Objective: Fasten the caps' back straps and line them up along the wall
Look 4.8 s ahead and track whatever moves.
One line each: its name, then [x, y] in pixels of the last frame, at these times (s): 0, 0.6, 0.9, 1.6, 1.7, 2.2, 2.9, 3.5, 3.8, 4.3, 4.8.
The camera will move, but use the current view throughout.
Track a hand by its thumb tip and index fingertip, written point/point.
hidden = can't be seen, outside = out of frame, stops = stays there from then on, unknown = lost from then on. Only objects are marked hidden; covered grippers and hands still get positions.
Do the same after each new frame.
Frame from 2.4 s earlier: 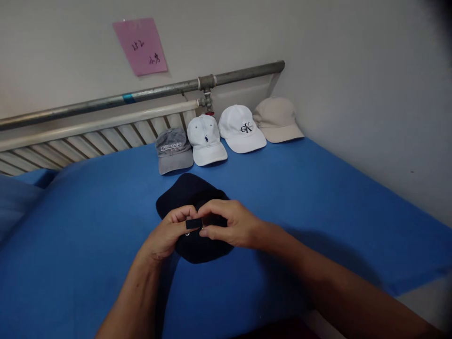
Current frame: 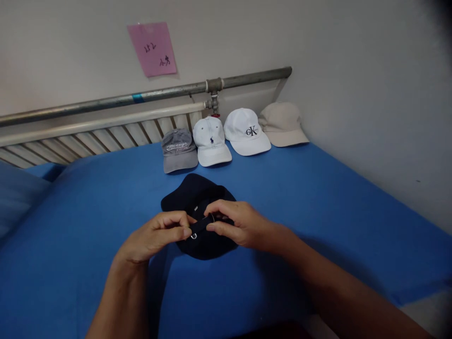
left hand: [191, 230]/[183, 238] [202, 230]/[198, 240] [200, 233]/[200, 239] [196, 228]/[192, 223] [196, 227]/[191, 223] [197, 225]/[189, 233] [198, 222]/[192, 227] [199, 233]/[199, 236] [196, 219]/[202, 210] [201, 230]/[203, 204] [204, 223]/[203, 205]
right hand: [208, 227]/[204, 218] [211, 230]/[203, 219] [207, 232]/[208, 234] [207, 219]/[215, 224] [207, 218]/[214, 223] [207, 215]/[213, 224] [205, 223]/[202, 217] [205, 224]/[205, 222] [208, 219]/[212, 221] [211, 215]/[216, 219] [214, 220]/[218, 226]

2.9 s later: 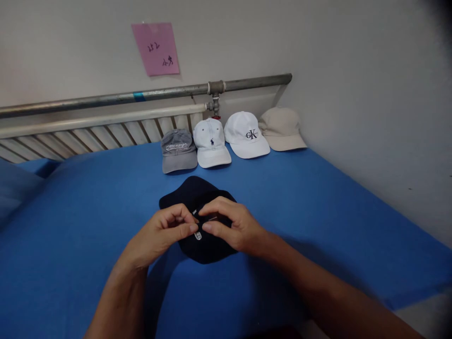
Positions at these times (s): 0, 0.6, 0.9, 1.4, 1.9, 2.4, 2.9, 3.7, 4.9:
left hand: [198, 223]/[191, 229] [197, 235]/[198, 238] [195, 220]/[201, 212] [200, 231]/[203, 206] [203, 225]/[203, 206] [204, 225]/[205, 206] [205, 222]/[203, 207] [202, 219]/[198, 206] [205, 234]/[205, 223]
right hand: [205, 225]/[201, 218] [204, 226]/[205, 224] [208, 220]/[212, 223] [210, 216]/[216, 221] [213, 222]/[218, 228] [211, 226]/[214, 230] [207, 220]/[211, 225] [213, 221]/[212, 216] [213, 228]/[217, 229]

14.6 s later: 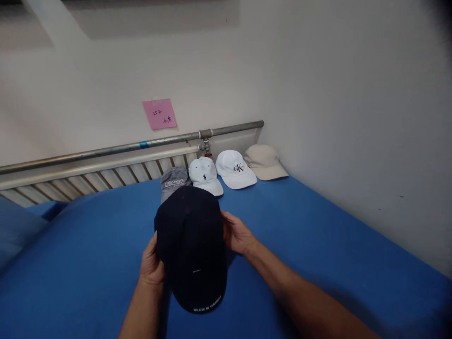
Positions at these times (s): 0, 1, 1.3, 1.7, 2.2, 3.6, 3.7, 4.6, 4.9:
dark navy baseball cap: [192, 246] [197, 256] [200, 257] [206, 253] [208, 250] [168, 264] [165, 268] [181, 238] [198, 204]
left hand: [163, 235]/[164, 226] [167, 229]/[172, 223] [170, 230]/[177, 222] [175, 225]/[182, 220] [179, 227]/[185, 221] unknown
right hand: [215, 210]/[212, 212] [220, 209]/[218, 212] [225, 210]/[221, 210] [227, 210]/[226, 209] [228, 212]/[227, 211] [209, 245]/[198, 237] [207, 248]/[196, 240] [214, 233]/[208, 221] [224, 218]/[224, 207]

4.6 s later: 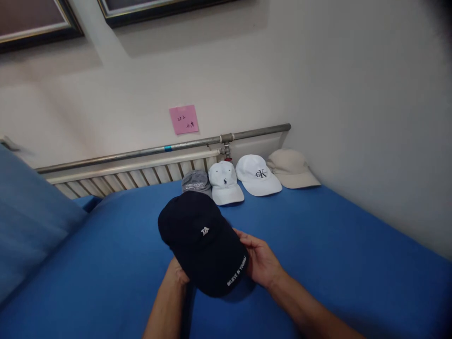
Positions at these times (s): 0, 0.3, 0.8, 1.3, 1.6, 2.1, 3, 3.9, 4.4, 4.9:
dark navy baseball cap: [202, 242] [221, 210] [216, 198] [162, 183] [162, 186] [165, 191] [164, 196] stops
right hand: [237, 241]/[230, 228] [248, 226]/[247, 214] [241, 224]/[240, 215] [238, 226]/[236, 224] [234, 229]/[232, 227] [232, 232]/[229, 230] [229, 235]/[226, 232] [226, 266]/[223, 260] [235, 299]/[231, 291] [261, 293]/[254, 276]

